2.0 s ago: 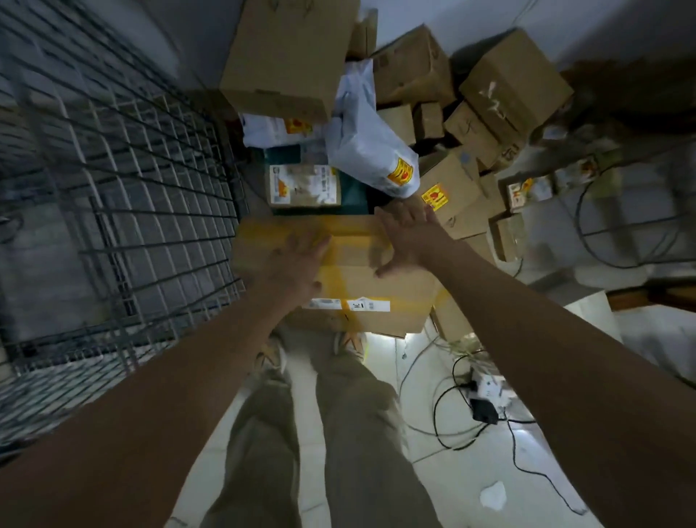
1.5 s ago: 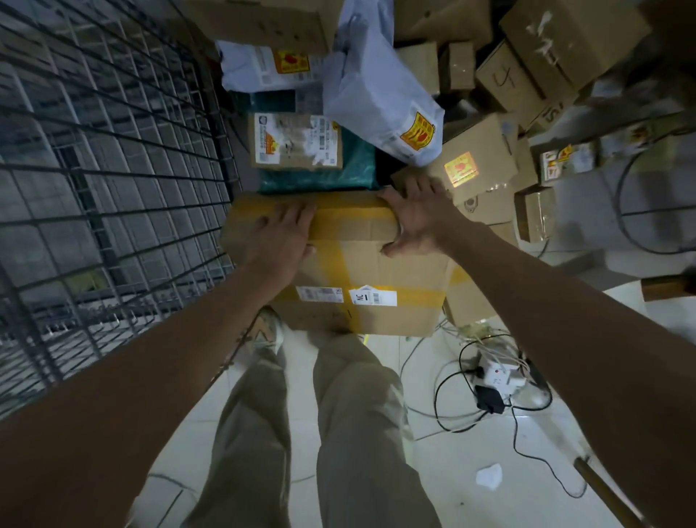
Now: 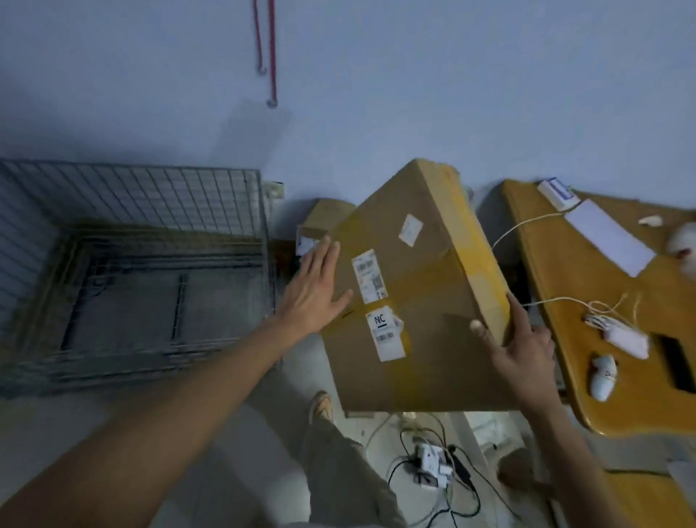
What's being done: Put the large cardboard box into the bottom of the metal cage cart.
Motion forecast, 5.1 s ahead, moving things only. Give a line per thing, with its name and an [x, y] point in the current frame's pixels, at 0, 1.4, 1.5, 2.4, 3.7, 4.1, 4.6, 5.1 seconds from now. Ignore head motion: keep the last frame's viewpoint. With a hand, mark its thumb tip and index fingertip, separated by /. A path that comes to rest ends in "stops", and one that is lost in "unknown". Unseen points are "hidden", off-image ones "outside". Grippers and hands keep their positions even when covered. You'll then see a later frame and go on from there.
large cardboard box with yellow tape: [413, 299] [107, 287] [98, 285] [109, 328] [154, 294] [142, 291] [148, 272] [148, 272]
left hand: [354, 290]/[334, 240] outside outside outside [74, 298]/[70, 288] [95, 286]/[89, 280] [99, 246]/[108, 238] [175, 301]/[202, 274]
right hand: [477, 321]/[511, 291] [197, 270]/[198, 287] [183, 280]/[190, 297] [166, 296]/[181, 308] [177, 299]/[188, 300] [168, 280]/[186, 278] [143, 244]/[168, 249] [236, 362]/[264, 361]

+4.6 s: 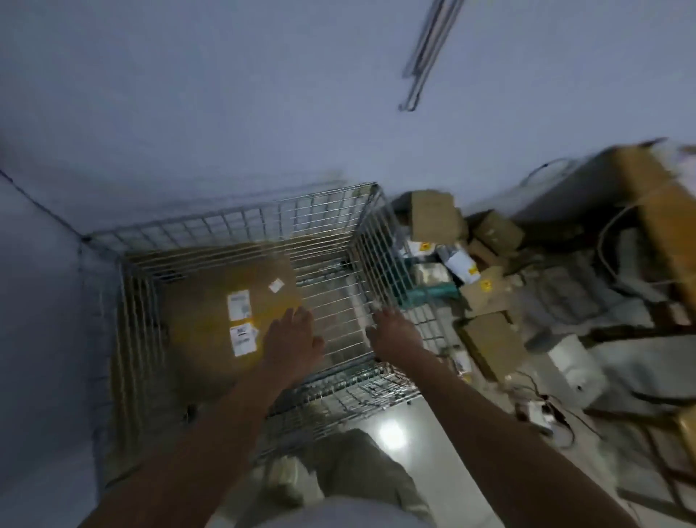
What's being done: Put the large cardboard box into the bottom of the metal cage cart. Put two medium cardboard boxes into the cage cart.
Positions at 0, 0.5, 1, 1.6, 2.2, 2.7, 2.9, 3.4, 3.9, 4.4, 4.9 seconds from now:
medium flat plain cardboard box: [495, 344] [495, 344] [495, 344] [495, 344] [495, 344] [495, 345] [494, 344] [482, 350] [450, 343] [447, 362] [445, 361]
cardboard box with barcode label and yellow sticker: [461, 365] [461, 365] [461, 365] [461, 365] [461, 365] [461, 365] [461, 365] [471, 365] [481, 365] hidden hidden
left hand: [318, 335]/[306, 315] [506, 418]/[496, 372] [587, 461]/[568, 424] [614, 393]/[592, 380] [515, 368]/[503, 367] [468, 363]/[461, 370] [475, 355]/[467, 363] [464, 338]/[465, 348] [450, 331]/[450, 338] [453, 337]/[444, 343] [448, 334]/[446, 340]
right hand: [371, 327]/[378, 319] [574, 464]/[577, 448] [686, 521]/[675, 502] [676, 457]/[668, 448] [558, 366]/[556, 361] [509, 333]/[515, 336] [515, 342]/[526, 341] [508, 352]/[508, 358] [481, 360]/[490, 361] [482, 363]/[485, 368] [472, 358]/[468, 362]

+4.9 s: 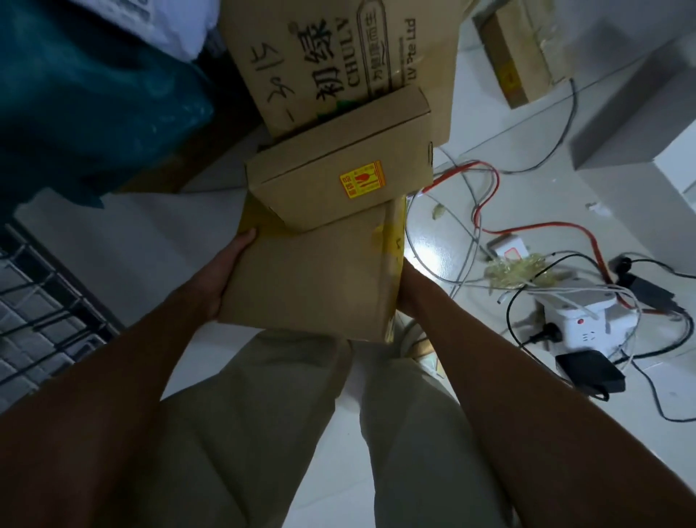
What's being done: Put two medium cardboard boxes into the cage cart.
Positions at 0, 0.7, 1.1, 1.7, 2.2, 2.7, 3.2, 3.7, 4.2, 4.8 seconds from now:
medium flat plain cardboard box: [313, 272] hidden hidden hidden hidden hidden hidden outside outside outside

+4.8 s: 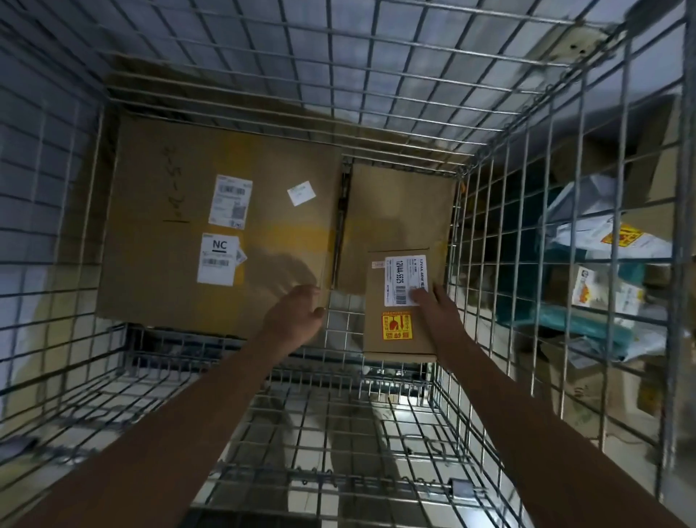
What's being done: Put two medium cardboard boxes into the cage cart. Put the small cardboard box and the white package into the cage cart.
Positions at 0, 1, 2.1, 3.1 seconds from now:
cardboard box with barcode label and yellow sticker: [400, 303] [365, 320] stops
left hand: [322, 306]/[317, 289] [339, 359]/[346, 357] outside [663, 425]/[628, 402]
right hand: [408, 291]/[413, 280] [349, 341]/[348, 341] outside outside/[686, 477]

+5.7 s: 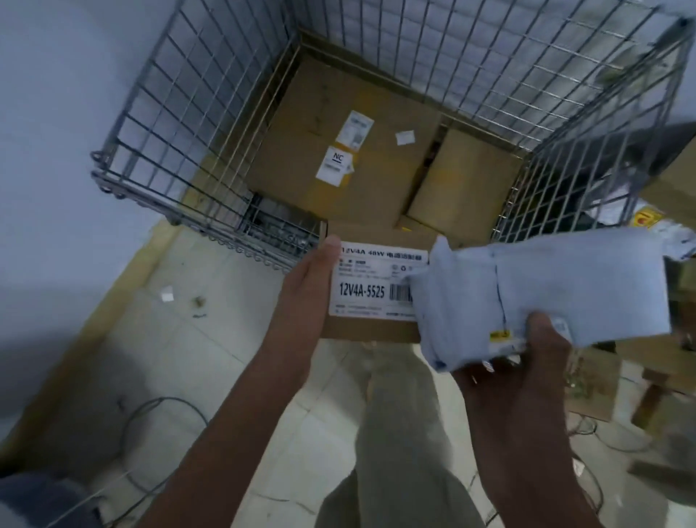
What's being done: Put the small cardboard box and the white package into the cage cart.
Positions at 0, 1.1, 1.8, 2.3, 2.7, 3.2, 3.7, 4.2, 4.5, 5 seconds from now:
small cardboard box with barcode label and yellow sticker: [375, 283] [247, 192] [273, 214] [288, 240] [279, 226] [281, 227] [277, 224] [268, 216] stops
white plastic package with yellow sticker: [538, 296] [306, 224] [294, 228] [348, 253] [345, 256] [348, 259] [346, 255] [329, 243] stops
left hand: [331, 241]/[359, 261] [233, 189]/[235, 186] [255, 212]/[246, 216] [274, 225]/[268, 228] [268, 217]/[261, 211] [266, 220]/[258, 209] [264, 209]/[252, 195] [283, 225]/[273, 231] [318, 218]/[320, 210] [464, 327]/[488, 289]
right hand: [548, 321]/[508, 297] [295, 208]/[288, 215] [275, 215]/[281, 234] [336, 248]/[332, 259] [328, 251]/[325, 262] [351, 244]/[363, 266] [355, 249]/[358, 250] [335, 238]/[365, 247] [324, 218]/[333, 238] [480, 343]/[492, 325]

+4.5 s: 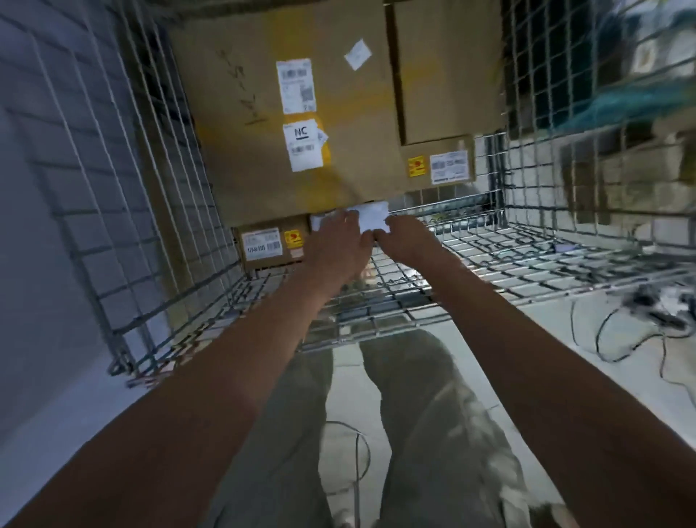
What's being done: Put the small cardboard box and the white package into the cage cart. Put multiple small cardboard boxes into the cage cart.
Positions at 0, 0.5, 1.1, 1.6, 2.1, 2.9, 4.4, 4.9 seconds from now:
left hand: [366, 230]/[352, 216] outside/[690, 227] outside outside outside outside outside outside/[692, 242]
right hand: [371, 225]/[383, 233] outside outside outside outside outside outside outside

